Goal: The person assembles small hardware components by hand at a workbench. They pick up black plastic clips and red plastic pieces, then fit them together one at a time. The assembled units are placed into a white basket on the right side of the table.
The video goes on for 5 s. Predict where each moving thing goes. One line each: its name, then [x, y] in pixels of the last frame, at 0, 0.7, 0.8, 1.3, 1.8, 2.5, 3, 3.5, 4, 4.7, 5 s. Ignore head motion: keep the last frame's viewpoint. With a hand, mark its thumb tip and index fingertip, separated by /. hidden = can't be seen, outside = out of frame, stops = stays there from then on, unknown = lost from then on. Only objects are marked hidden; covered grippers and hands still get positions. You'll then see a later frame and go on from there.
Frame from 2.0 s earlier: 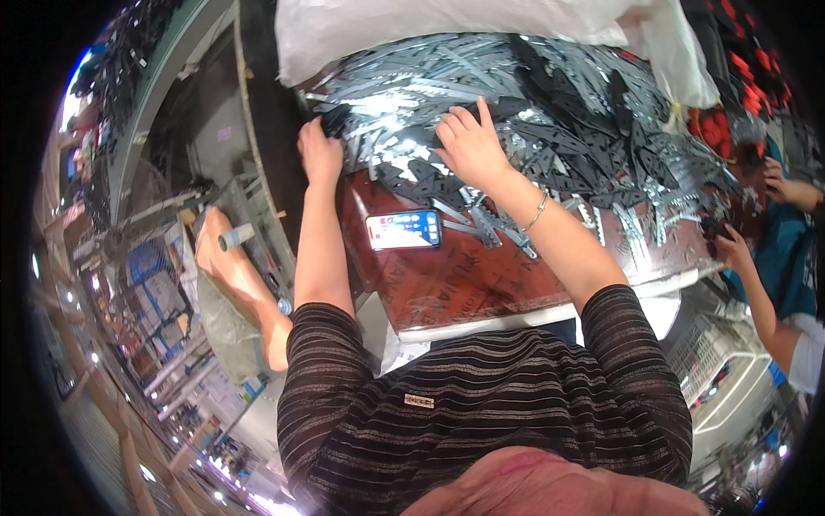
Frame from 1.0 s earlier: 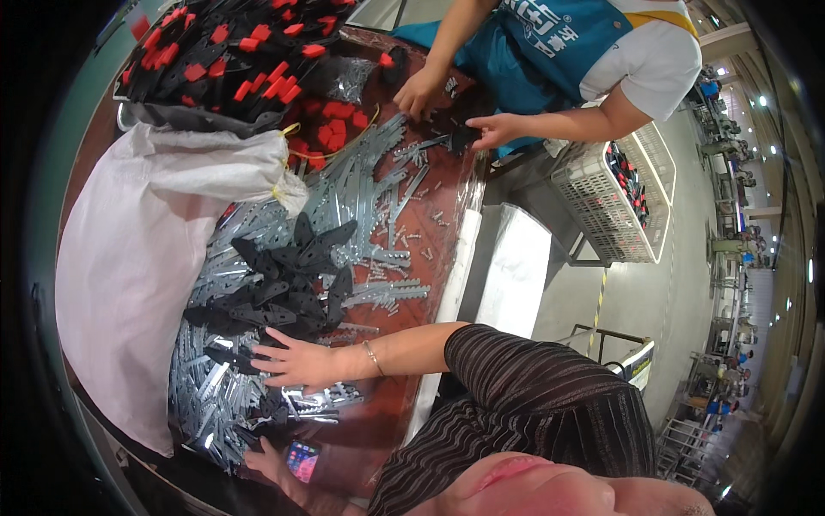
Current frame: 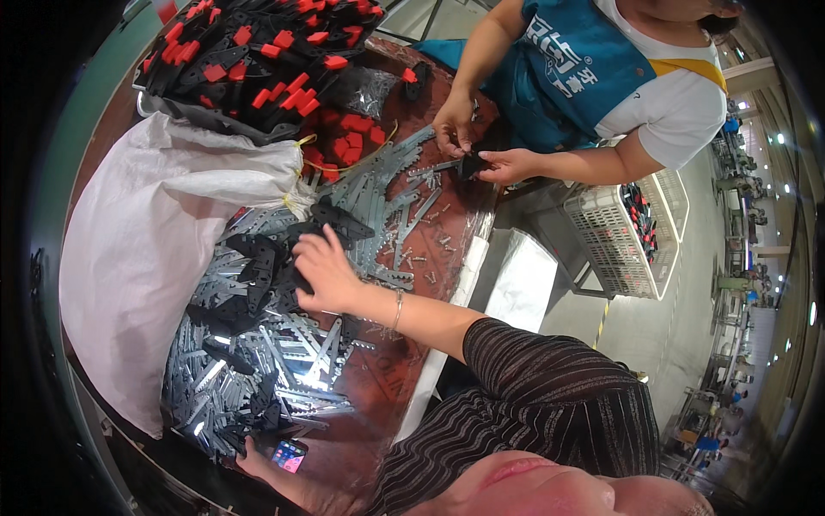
bunch of black plastic clips: [245, 428] [279, 431] [276, 423] [280, 407] [283, 409] [283, 410] [278, 422] [297, 271] hidden hidden hidden
black plastic clip: hidden [227, 368] [227, 368] hidden hidden [238, 312] [305, 228] hidden hidden hidden hidden
left hand: [246, 440]/[241, 447] [289, 442]/[277, 442] [288, 432]/[275, 434] [295, 411]/[278, 413] [293, 414]/[277, 416] [300, 414]/[283, 425] [297, 423]/[283, 430] [322, 279]/[290, 279] [246, 384]/[223, 394] [229, 442]/[221, 447] [223, 465]/[210, 462]
right hand: [302, 294]/[302, 266] [312, 362]/[279, 351] [306, 378]/[271, 371] [286, 372]/[272, 367] [321, 278]/[296, 254] [273, 312]/[254, 315] [312, 232]/[298, 217] [375, 292]/[360, 246] [370, 280]/[344, 251] [328, 319]/[297, 310] [319, 343]/[285, 341]

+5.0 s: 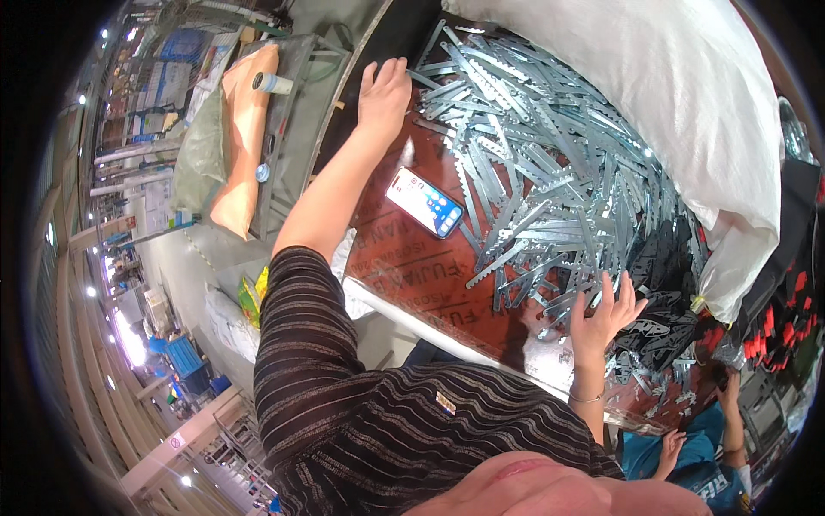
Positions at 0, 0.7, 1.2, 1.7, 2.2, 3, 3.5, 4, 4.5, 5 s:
black plastic clip: hidden hidden hidden hidden hidden [623, 366] [604, 381] [606, 352] [606, 354] [608, 361]
left hand: [402, 90]/[405, 71] [483, 117]/[460, 88] [437, 99]/[424, 87] [492, 116]/[467, 75] outside [547, 444]/[568, 432] [602, 376]/[619, 373] [606, 350]/[616, 348] [607, 360]/[614, 350] [606, 365]/[616, 357]
right hand: [587, 295]/[608, 274] [574, 307]/[593, 287] [582, 333]/[599, 319] [598, 381]/[613, 382] [565, 376]/[577, 378] [617, 369]/[639, 373] [607, 388]/[614, 390] [594, 385]/[601, 383] [609, 380]/[613, 380] [613, 378]/[631, 382]

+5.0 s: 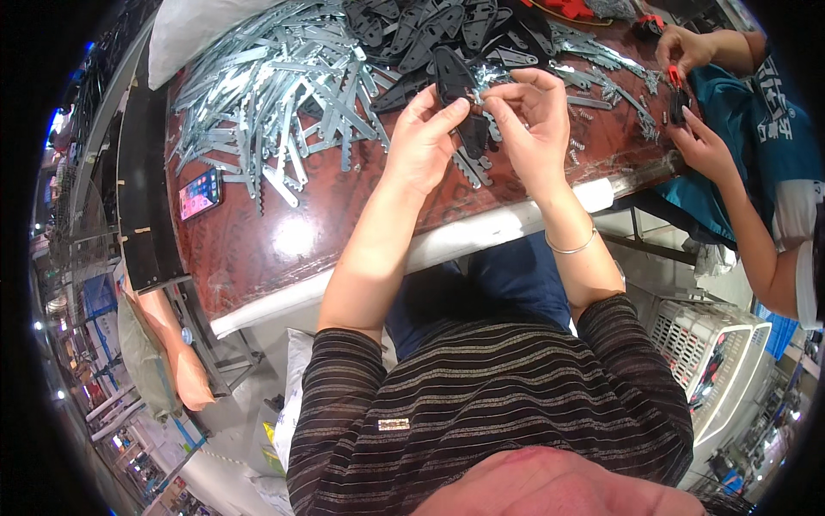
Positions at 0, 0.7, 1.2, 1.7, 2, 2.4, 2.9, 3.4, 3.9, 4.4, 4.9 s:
black plastic clip: [459, 99] [453, 97] [442, 106] [432, 97] [432, 96] [426, 97] [408, 97] [402, 99] [418, 97] [421, 101] [440, 96]
red plastic piece: hidden hidden hidden hidden [555, 2] [524, 6] [451, 91] [447, 100] [467, 95] [467, 98] [477, 94]
small metal spring: [477, 98] [467, 96] [457, 97] [443, 100] hidden hidden hidden hidden [442, 96] [445, 99] hidden
left hand: [463, 104]/[461, 86] [459, 105]/[458, 86] [456, 109]/[450, 93] [427, 92]/[434, 85] [435, 100]/[436, 86] [441, 101]/[437, 83] [423, 98]/[412, 73] [422, 100]/[401, 74] [440, 99]/[420, 80] [441, 98]/[426, 80] [462, 109]/[438, 90]
right hand: [492, 100]/[516, 76] [482, 103]/[513, 85] [470, 103]/[491, 77] [555, 7]/[571, 7] [548, 6]/[558, 1] [520, 8]/outside [445, 95]/[447, 79] [440, 107]/[447, 93] [462, 102]/[461, 88] [461, 103]/[461, 89] [463, 99]/[467, 83]

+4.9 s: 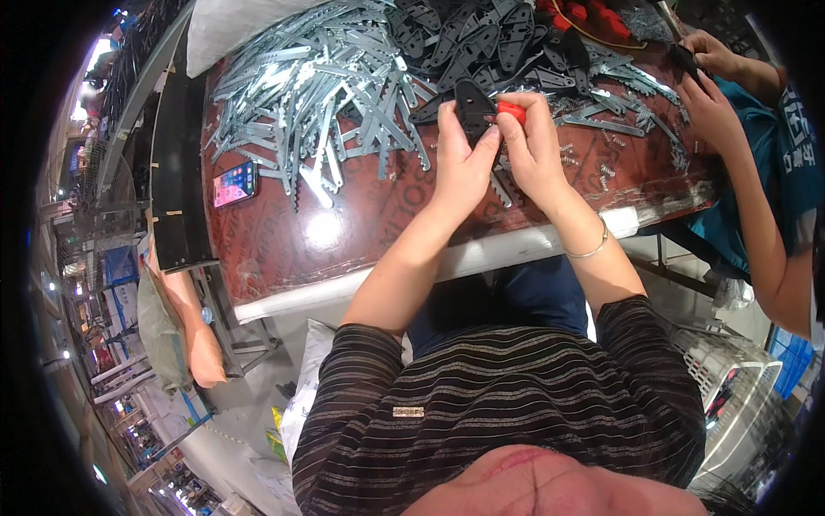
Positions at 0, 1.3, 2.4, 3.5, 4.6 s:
black plastic clip: [474, 114] [478, 120] [501, 129] [317, 231] [331, 230]
red plastic piece: [511, 114] [512, 125] [519, 144] [326, 228] [338, 229]
black plastic clip: hidden hidden [580, 56] [574, 57] [475, 195]
left hand: [495, 127]/[473, 107] [490, 121]/[479, 97] [515, 148]/[502, 97] [317, 226]/[300, 209] [470, 192]/[473, 175]
right hand: [497, 118]/[501, 102] [538, 85]/[520, 58] [528, 89]/[493, 83] [575, 78]/[581, 61] [546, 164]/[551, 157]

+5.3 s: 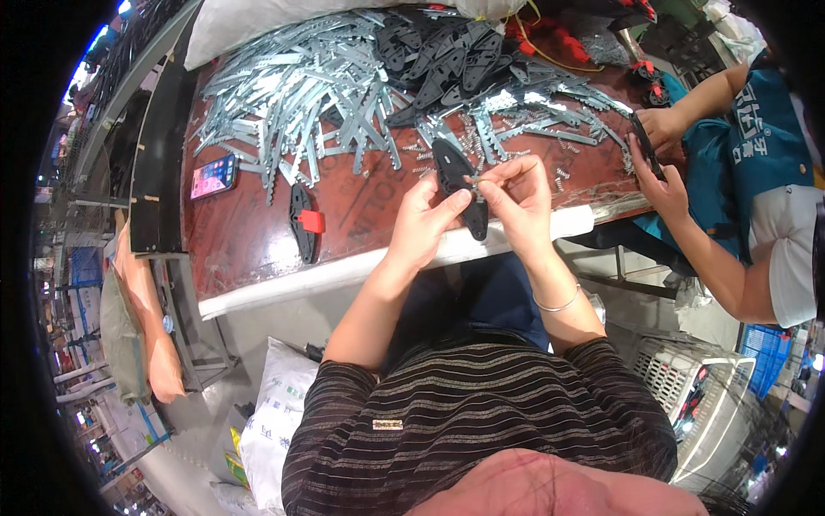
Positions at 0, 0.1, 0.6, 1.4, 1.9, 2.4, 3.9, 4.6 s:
black plastic clip: [460, 188] [459, 183] [464, 153] [426, 129] [420, 128] [398, 124] [413, 128] [448, 146]
red plastic piece: hidden hidden hidden [550, 31] [463, 114] [441, 111] [441, 128] [453, 145]
small metal spring: [473, 182] [472, 179] [477, 153] [442, 126] [443, 117] [423, 121] hidden hidden
left hand: [462, 192]/[465, 178] [462, 188]/[464, 173] [473, 162]/[473, 149] [434, 125]/[439, 122] [434, 124]/[435, 116] [418, 123]/[409, 111] [434, 131]/[421, 105] [456, 150]/[442, 114]
right hand: [483, 185]/[504, 172] [481, 185]/[503, 173] [481, 157]/[499, 145] [539, 37]/[549, 27] [458, 121]/[449, 106] [443, 120]/[443, 102] [452, 108]/[441, 92] [451, 98]/[433, 106]

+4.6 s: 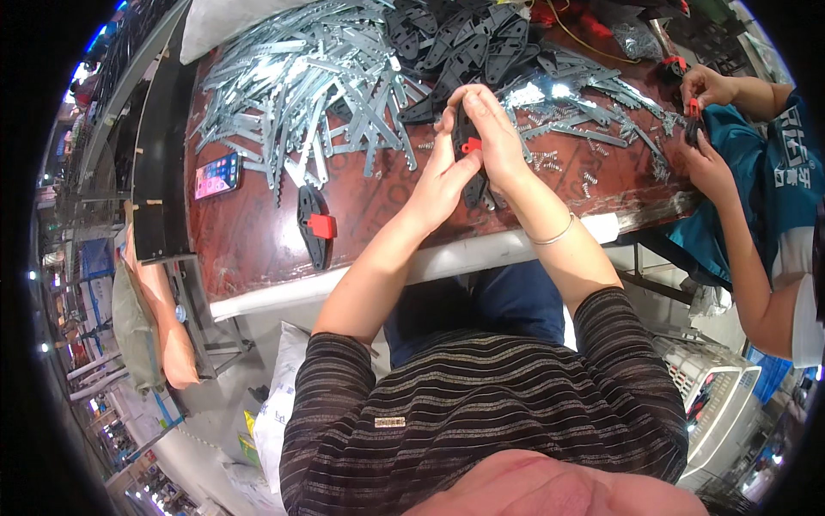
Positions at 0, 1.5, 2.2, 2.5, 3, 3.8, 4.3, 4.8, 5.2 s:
black plastic clip: [467, 148] [299, 212] [292, 235] stops
red plastic piece: [472, 147] [306, 227] [302, 235] stops
black plastic clip: hidden hidden hidden hidden hidden [460, 95] [396, 105] [413, 115] [413, 123]
small metal spring: hidden hidden hidden hidden hidden hidden [437, 145] [440, 114] [442, 114]
left hand: [475, 151]/[459, 109] [319, 228]/[279, 208] [427, 110]/[411, 82] [419, 109]/[408, 93] [425, 106]/[420, 92] [411, 94]/[419, 86] [383, 97]/[384, 88] [438, 120]/[426, 107] [441, 123]/[434, 112]
right hand: [469, 94]/[449, 101] [477, 91]/[480, 80] [537, 20]/[543, 15] [534, 19]/[550, 10] [556, 27]/[564, 23] [474, 88]/[458, 77] [453, 150]/[446, 138] [446, 130]/[445, 126] [447, 118]/[450, 113]

